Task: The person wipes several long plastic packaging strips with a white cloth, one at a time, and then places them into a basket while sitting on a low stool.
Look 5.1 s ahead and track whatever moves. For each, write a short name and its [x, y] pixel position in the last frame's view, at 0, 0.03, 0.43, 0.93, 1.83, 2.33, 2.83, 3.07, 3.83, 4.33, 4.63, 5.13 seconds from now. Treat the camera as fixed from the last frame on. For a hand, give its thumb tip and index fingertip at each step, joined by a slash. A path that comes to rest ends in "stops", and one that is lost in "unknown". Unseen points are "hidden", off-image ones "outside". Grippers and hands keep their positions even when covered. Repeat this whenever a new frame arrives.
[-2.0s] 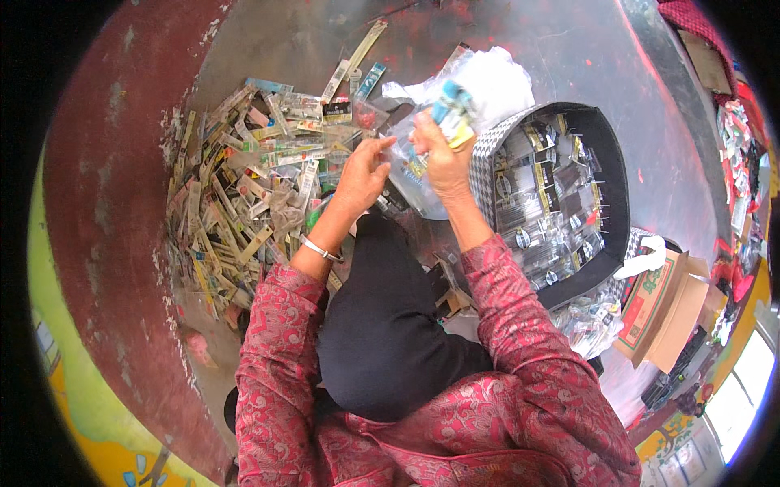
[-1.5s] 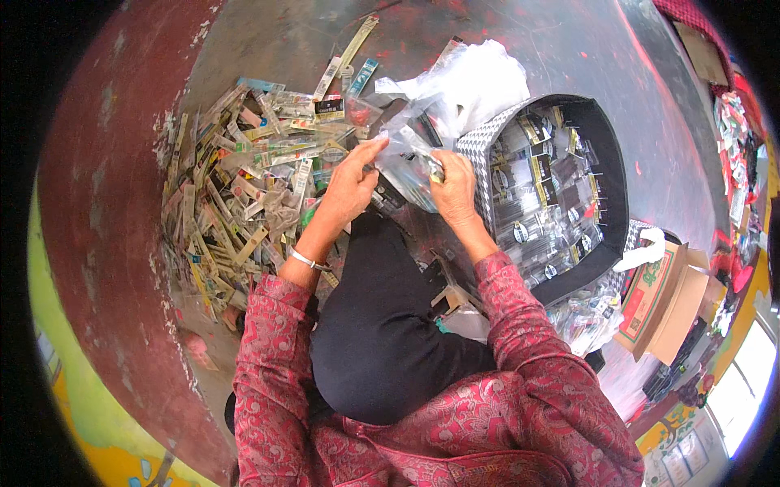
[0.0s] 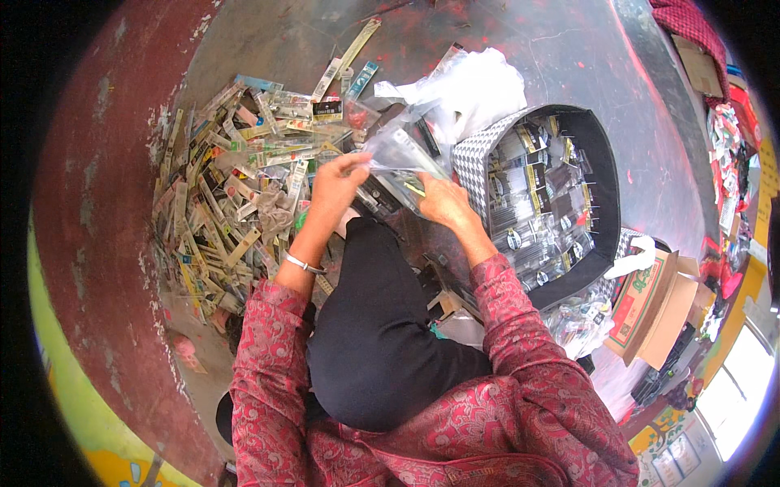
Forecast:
bundle of blue and yellow packaging strips: [417, 166] [416, 165] [411, 179] [410, 171] [412, 187] [415, 180] [406, 181] [401, 178] [405, 184] [411, 191] [422, 185] hidden
clear plastic bag of packages: [402, 164] [401, 164] [395, 168] [396, 170] [400, 180] [404, 173] [397, 184] [397, 183] [402, 189] [409, 189] [415, 185] [402, 156]
left hand: [365, 171]/[368, 156] [362, 170]/[363, 156] [361, 172]/[351, 154] [354, 183]/[368, 172] [364, 182]/[387, 143] [362, 167]/[384, 144] [357, 179]/[376, 158] [359, 180]/[374, 159] [369, 176]/[382, 157] [377, 182]/[395, 165] [361, 198]/[376, 178] [171, 421]/[154, 409]
right hand: [426, 195]/[421, 176] [424, 197]/[418, 175] [417, 224]/[390, 195] [420, 194]/[424, 174] [389, 168]/[410, 164] [410, 172]/[434, 167] [437, 212]/[439, 189] [438, 193]/[438, 176] [447, 238]/[443, 214] [440, 239]/[441, 224] [447, 233]/[449, 222] [453, 213]/[451, 196]

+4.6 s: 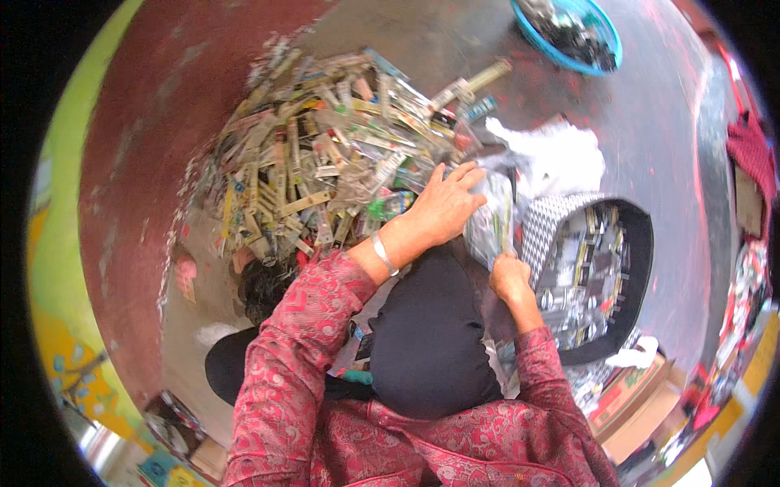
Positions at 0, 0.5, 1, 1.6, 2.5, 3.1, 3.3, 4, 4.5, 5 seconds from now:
clear plastic bag of packages: [490, 219] [491, 200] stops
white cloth: [355, 183] [355, 183] [355, 183] [358, 190] [211, 186] [166, 245] [164, 230] [158, 251] [197, 245] [194, 270]
left hand: [456, 209]/[474, 198] [164, 328]/[154, 307] [129, 344]/[109, 334] [355, 361]/[358, 340] [204, 277]/[138, 260] [142, 293]/[141, 274] [133, 287]/[130, 263] [206, 314]/[183, 236] [156, 288]/[169, 267] [141, 299]/[143, 272]
right hand: [498, 272]/[502, 264] [510, 257]/[513, 242] [532, 235]/[531, 220] [356, 176]/[350, 166] [209, 192]/[193, 163] [156, 133]/[153, 152] [189, 89]/[185, 114] [103, 207]/[93, 214] [154, 168]/[162, 136] [213, 243]/[189, 214]

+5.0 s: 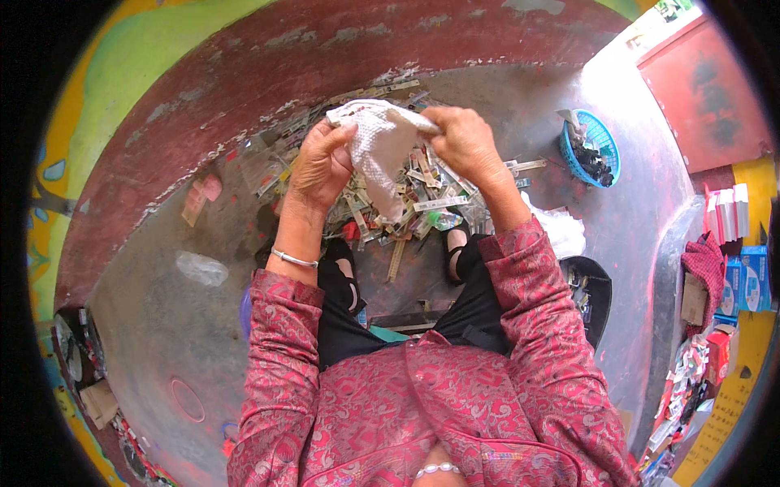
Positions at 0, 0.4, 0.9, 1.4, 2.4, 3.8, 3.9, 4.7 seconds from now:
white cloth: [381, 146] [396, 140] [399, 154] [363, 131] [495, 122] [434, 201] stops
left hand: [351, 120]/[363, 109] [342, 120]/[339, 117] [353, 124]/[393, 123] [361, 130]/[362, 110] [333, 136]/[338, 134] [369, 172]/[369, 174] [372, 173]/[372, 174] [378, 184]/[377, 187]
right hand: [428, 140]/[418, 116] [441, 117]/[427, 116] [411, 116]/[391, 108] [446, 92]/[435, 98] [548, 99]/[521, 86] [453, 177]/[460, 176] [454, 182]/[461, 178] [471, 139]/[479, 153]

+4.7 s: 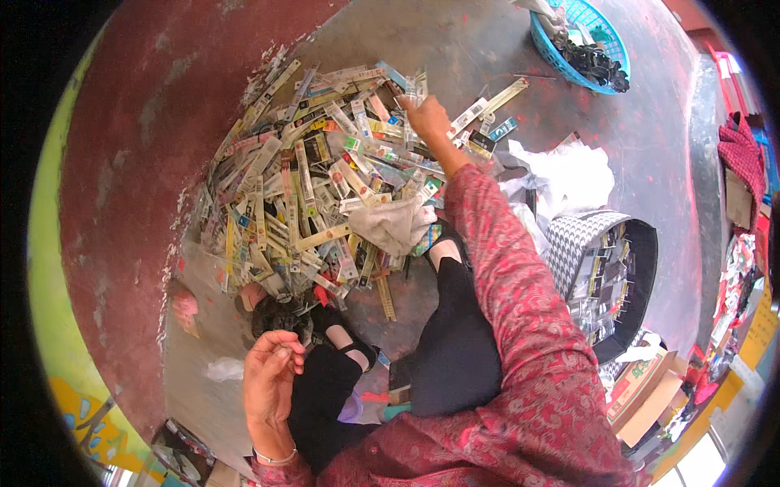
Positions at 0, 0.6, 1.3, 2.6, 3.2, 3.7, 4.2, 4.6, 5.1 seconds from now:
bundle of clear and green packaging strips: [416, 90] [450, 117] [474, 122] [415, 139] [374, 151] [425, 145] [452, 102] [326, 137] [370, 144]
left hand: [286, 348]/[291, 338] [288, 360]/[293, 348] [289, 354]/[295, 342] [292, 355]/[297, 343] [297, 348]/[302, 336] [293, 359]/[301, 346] [292, 362]/[301, 351] [300, 354]/[307, 343] [293, 360]/[302, 350]
right hand: [404, 101]/[426, 109] [442, 143]/[447, 133] [469, 145]/[481, 141] [422, 156]/[427, 146] [397, 167]/[401, 153] [434, 171]/[439, 162] [430, 125]/[438, 134] [339, 150]/[352, 137] [386, 168]/[388, 154]

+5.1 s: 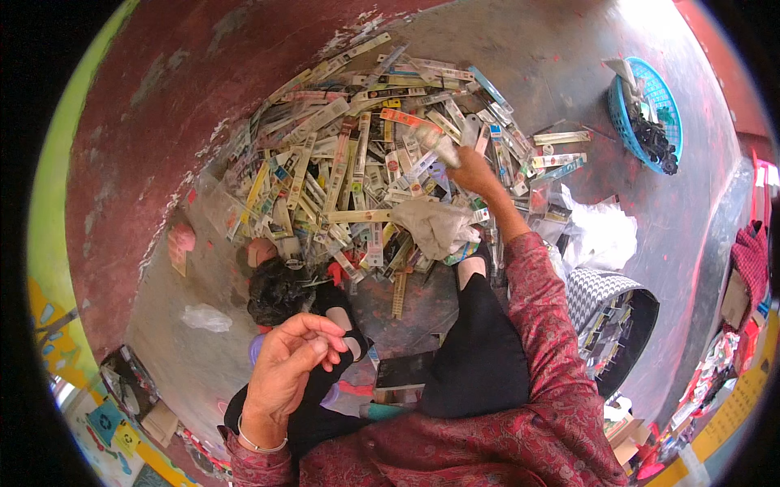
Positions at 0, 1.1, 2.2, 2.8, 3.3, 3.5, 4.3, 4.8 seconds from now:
bundle of clear and green packaging strips: [436, 142] [490, 124] [307, 376] [290, 420] [342, 406] [323, 435] [291, 378] [311, 415]
left hand: [326, 340]/[335, 330] [332, 336]/[341, 324] [384, 472]/[402, 399] [319, 449]/[336, 400] [377, 451]/[402, 406] [356, 467]/[376, 433] [323, 410]/[329, 357] [287, 431]/[341, 400]
right hand: [445, 170]/[450, 158] [475, 141]/[479, 134] [289, 378]/[299, 310] [246, 471]/[228, 357] [264, 385]/[271, 337] outside/[250, 270] [282, 393]/[303, 327] [277, 396]/[307, 398]

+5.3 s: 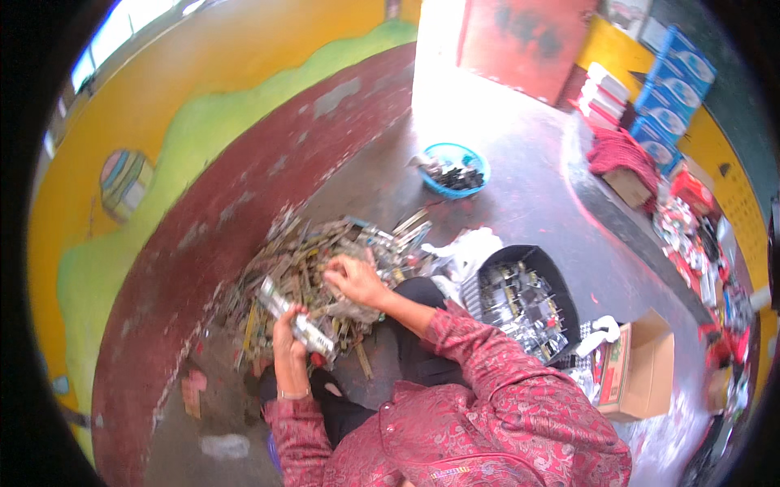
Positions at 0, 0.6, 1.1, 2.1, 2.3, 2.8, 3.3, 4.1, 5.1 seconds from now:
white cloth: [353, 313] [353, 313] [353, 313] [353, 313] [353, 313] [353, 313] [366, 306] [341, 239] [350, 215]
bundle of clear and green packaging strips: [299, 321] [295, 328] [266, 334] [288, 317] [290, 317] [277, 294] [244, 309] [245, 300] [320, 287]
long yellowish packaging strip: hidden hidden [296, 317] [305, 271] [298, 288] [280, 285] [245, 303] [248, 293] [320, 295]
left hand: [293, 304]/[294, 301] [295, 321]/[283, 298] [256, 327]/[252, 314] [289, 306]/[283, 293] [297, 309]/[286, 290] [285, 284]/[285, 273] [239, 296]/[245, 292] [244, 291]/[257, 289] [329, 302]/[329, 281]
right hand: [329, 275]/[334, 266] [337, 348]/[333, 352] [328, 321]/[322, 323] [349, 288]/[344, 285] [341, 302]/[341, 299] [312, 294]/[319, 299] [364, 299]/[373, 291] [327, 227]/[330, 232] [345, 194]/[352, 198]

